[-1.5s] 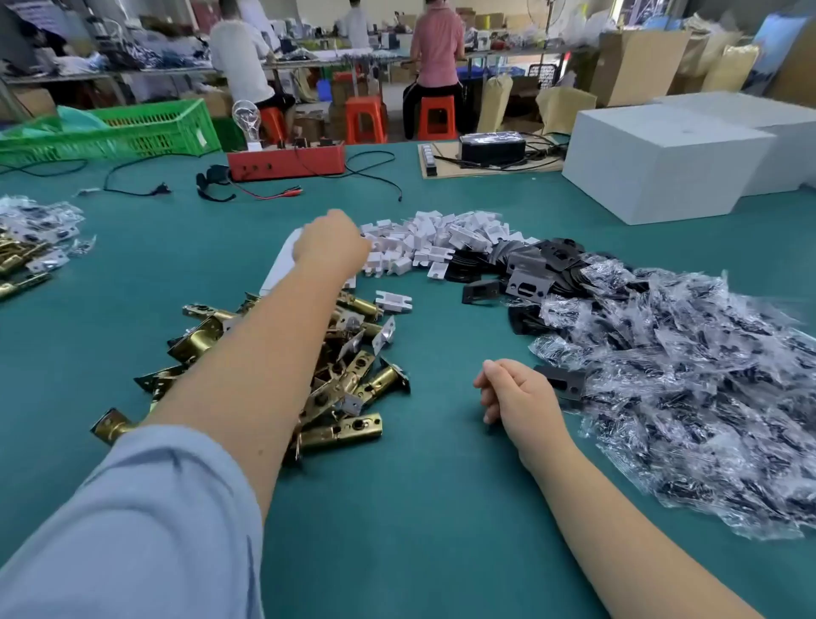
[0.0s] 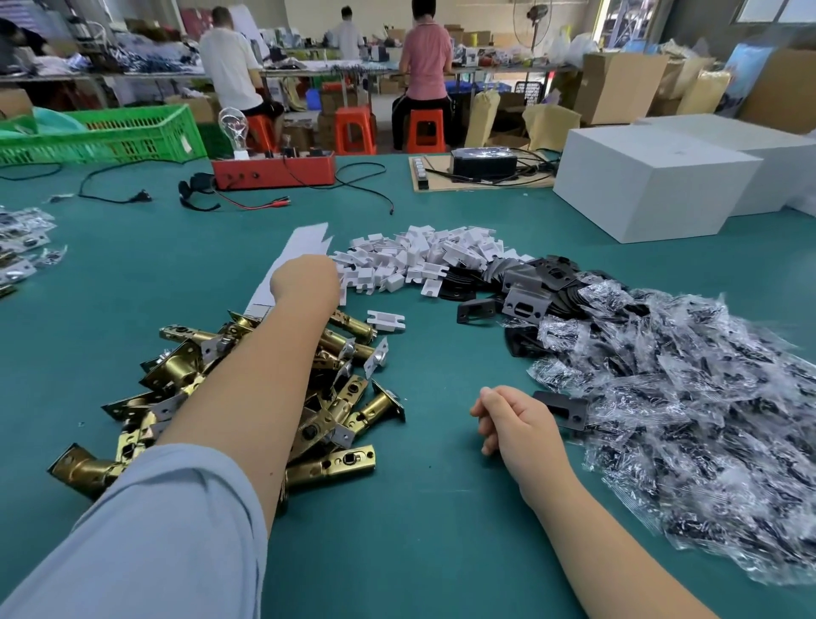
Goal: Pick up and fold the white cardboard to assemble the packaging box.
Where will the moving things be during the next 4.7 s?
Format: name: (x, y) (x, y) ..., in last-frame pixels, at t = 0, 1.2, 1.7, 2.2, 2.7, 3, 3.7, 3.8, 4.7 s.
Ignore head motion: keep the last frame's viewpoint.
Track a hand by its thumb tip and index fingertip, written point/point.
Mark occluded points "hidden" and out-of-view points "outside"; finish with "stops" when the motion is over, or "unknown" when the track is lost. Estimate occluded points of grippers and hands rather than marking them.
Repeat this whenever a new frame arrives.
white cardboard box: (301, 248) (477, 404) (494, 436) (482, 444) (465, 449) (472, 439) (480, 465) (481, 467) (495, 436)
left hand: (306, 290)/(319, 291) (505, 429)/(463, 384) (478, 424)/(518, 418) (476, 444)/(519, 425) (483, 429)/(505, 431) (475, 431)/(480, 413) (438, 387)/(458, 417) (435, 387)/(457, 414) (469, 453)/(507, 443)
right hand: (483, 390)/(475, 421) (516, 426)/(504, 429) (445, 485)/(489, 394) (467, 467)/(468, 417) (519, 457)/(493, 414) (522, 423)/(504, 415) (516, 414)/(525, 459) (517, 415)/(527, 463) (520, 417)/(522, 368)

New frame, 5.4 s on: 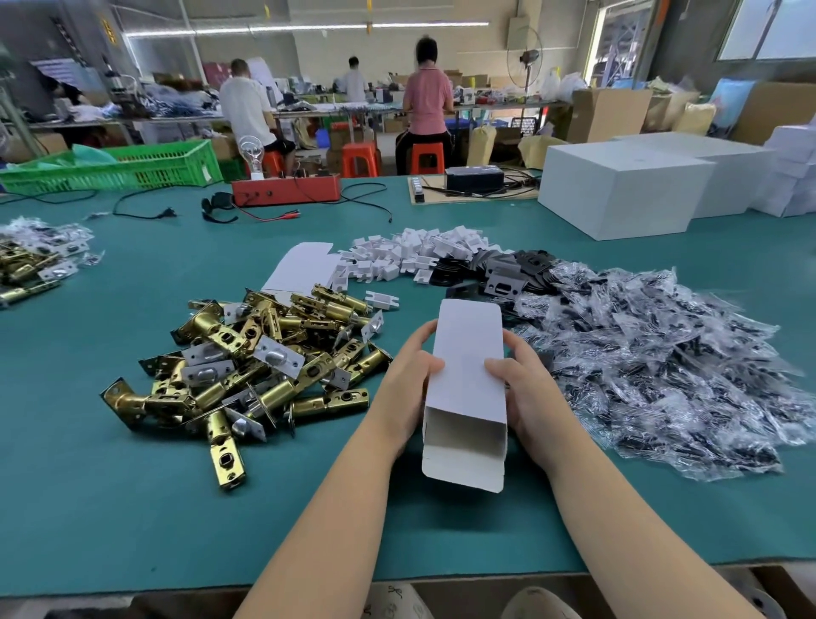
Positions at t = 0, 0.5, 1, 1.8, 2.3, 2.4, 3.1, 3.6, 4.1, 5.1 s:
white cardboard box: (467, 383) (474, 398) (469, 397) (545, 389) (533, 366) (499, 334) (483, 342) (481, 343) (483, 340) (488, 344)
left hand: (438, 368)/(454, 325) (450, 365)/(460, 348) (433, 339)/(453, 362) (466, 364)/(436, 318) (446, 342)/(458, 345) (422, 337)/(434, 338) (415, 328)/(394, 308) (397, 340)/(414, 315) (411, 319)/(413, 307) (414, 315)/(415, 291)
right hand: (483, 368)/(482, 330) (473, 368)/(474, 342) (473, 360)/(476, 345) (492, 377)/(447, 379) (487, 376)/(455, 380) (504, 348)/(465, 356) (501, 359)/(497, 348) (491, 356)/(485, 344) stops

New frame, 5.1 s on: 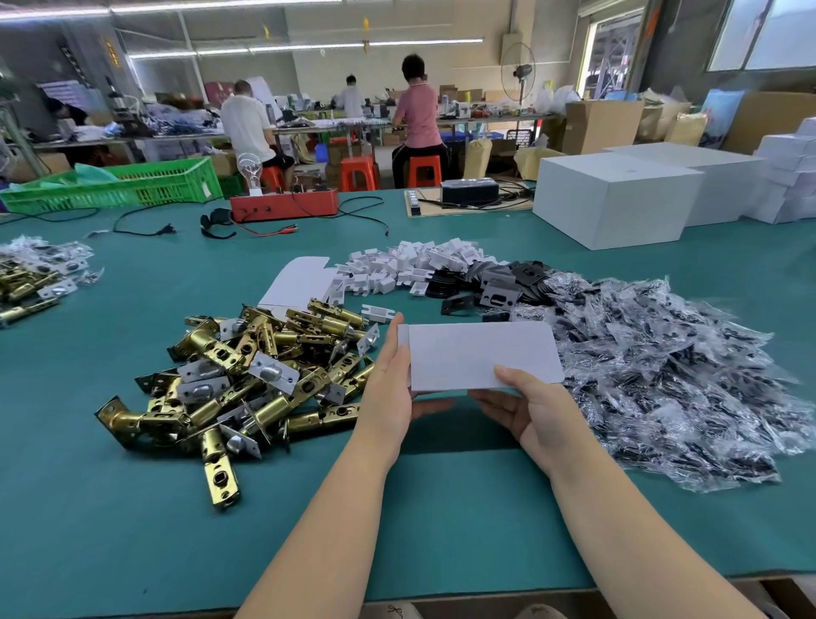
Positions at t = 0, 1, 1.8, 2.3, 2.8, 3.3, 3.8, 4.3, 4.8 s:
white cardboard box: (482, 356) (488, 354) (456, 358) (450, 357) (448, 369) (458, 371) (465, 369) (462, 371) (464, 389)
left hand: (407, 329)/(408, 305) (472, 399)/(444, 341) (435, 369)/(434, 315) (452, 382)/(423, 329) (406, 360)/(410, 317) (417, 367)/(443, 322) (439, 363)/(448, 309) (436, 362)/(448, 308) (429, 354)/(440, 361)
right hand: (490, 368)/(485, 355) (485, 363)/(495, 374) (476, 390)/(488, 325) (466, 390)/(483, 333) (460, 378)/(478, 355) (475, 380)/(483, 354) (498, 368)/(484, 337) (497, 359)/(477, 315) (457, 387)/(464, 357)

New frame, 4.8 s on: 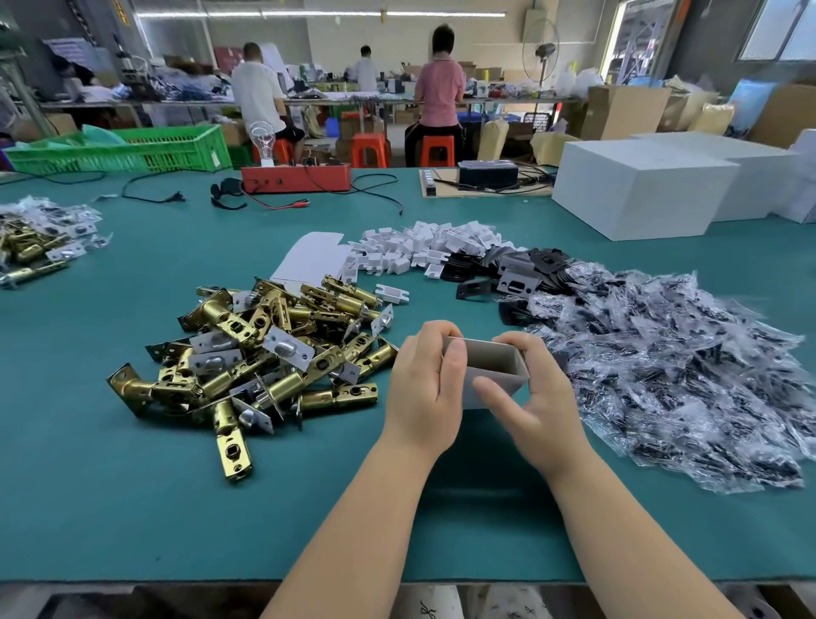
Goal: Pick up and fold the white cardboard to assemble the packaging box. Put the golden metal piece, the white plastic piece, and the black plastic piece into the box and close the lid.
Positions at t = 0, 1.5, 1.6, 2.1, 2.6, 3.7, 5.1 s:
white cardboard box: (486, 375) (476, 353) (476, 356) (474, 360) (471, 365) (470, 355) (471, 363)
golden metal latch: (352, 291) (368, 298) (370, 294) (456, 248) (471, 308) hidden hidden
white plastic piece: (391, 295) (391, 295) (391, 295) (391, 295) hidden hidden (457, 319)
left hand: (453, 338)/(461, 345) (340, 275)/(347, 280) (343, 270)/(350, 273) (466, 232)/(421, 252) (474, 284)/(431, 281) (399, 301)/(392, 305) (454, 308)/(485, 320)
right hand: (480, 373)/(488, 343) (471, 361)/(511, 310) (470, 361)/(509, 312) (467, 364)/(506, 315) (468, 365)/(511, 316) (465, 365)/(502, 311) (471, 364)/(503, 318)

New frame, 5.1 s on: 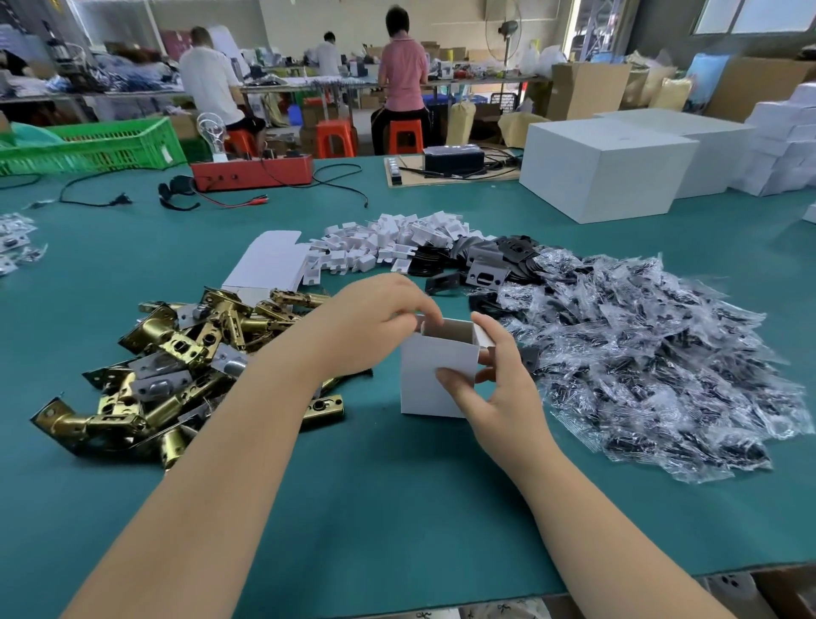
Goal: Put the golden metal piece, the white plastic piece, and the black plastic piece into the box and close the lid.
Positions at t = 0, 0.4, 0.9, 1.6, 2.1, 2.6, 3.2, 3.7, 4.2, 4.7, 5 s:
white cardboard box: (437, 370) (437, 367) (436, 362) (435, 361) (439, 363) (441, 366) (441, 361) (437, 353) (444, 365) (456, 365) (454, 368)
black plastic plate: (444, 283) (444, 283) (435, 285) (435, 297) (455, 266) (427, 305) (437, 298) (424, 300) hidden hidden hidden
left hand: (416, 313)/(450, 323) (436, 332)/(423, 302) (442, 356)/(417, 309) (442, 354)/(418, 310) (441, 349)/(416, 295) (435, 343)/(417, 286) (428, 336)/(370, 293) (475, 370)/(396, 308) (462, 380)/(457, 349) (462, 412)/(471, 363) (447, 418)/(462, 366)
right hand: (438, 371)/(468, 321) (487, 304)/(459, 320) (444, 296)/(443, 287) (443, 289)/(429, 284) (454, 241)/(440, 240) (434, 288)/(406, 286) (448, 279)/(430, 266) (436, 283)/(417, 282) (523, 303)/(502, 295) (506, 334)/(518, 336) (507, 332)/(500, 331)

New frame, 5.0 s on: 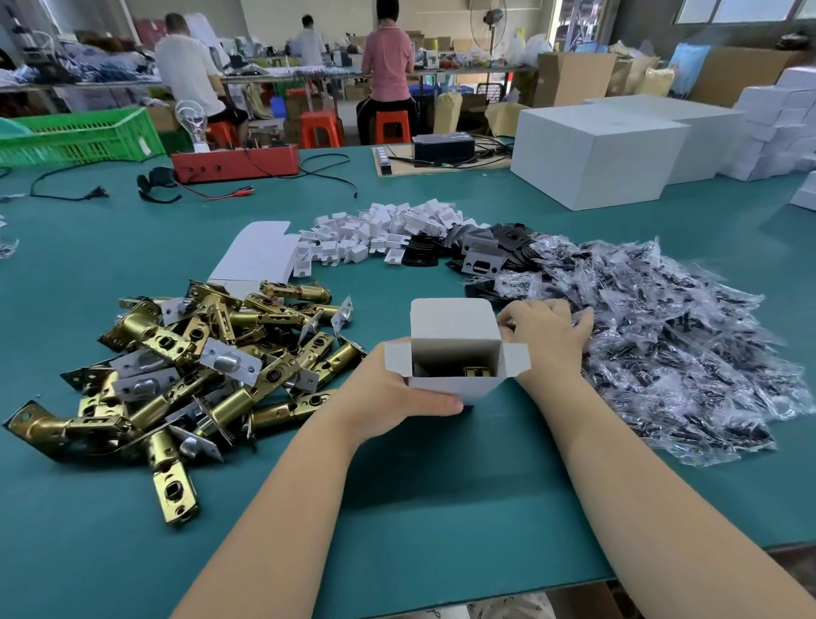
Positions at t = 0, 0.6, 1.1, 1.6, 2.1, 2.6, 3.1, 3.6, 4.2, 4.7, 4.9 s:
white cardboard box: (456, 357) (442, 355) (428, 362) (438, 354) (441, 351) (440, 361) stops
small clear bag of screws: (535, 322) (446, 310) hidden hidden hidden hidden hidden hidden hidden hidden hidden
left hand: (451, 409)/(465, 355) (453, 372)/(448, 335) (448, 372)/(450, 357) (391, 334)/(427, 315) (414, 312)/(423, 272) (444, 334)/(443, 314) (418, 314)/(436, 295) (417, 316)/(434, 300) (423, 316)/(440, 302) (417, 316)/(426, 301) (425, 321)/(435, 303)
right hand: (507, 321)/(499, 320) (450, 294)/(426, 293) (382, 335)/(440, 355) (490, 312)/(491, 306) (482, 310)/(461, 316) (472, 320)/(455, 313) (463, 304)/(449, 291) (462, 306)/(452, 295) (460, 318)/(448, 304) (453, 326)/(460, 301) (451, 327)/(462, 311)

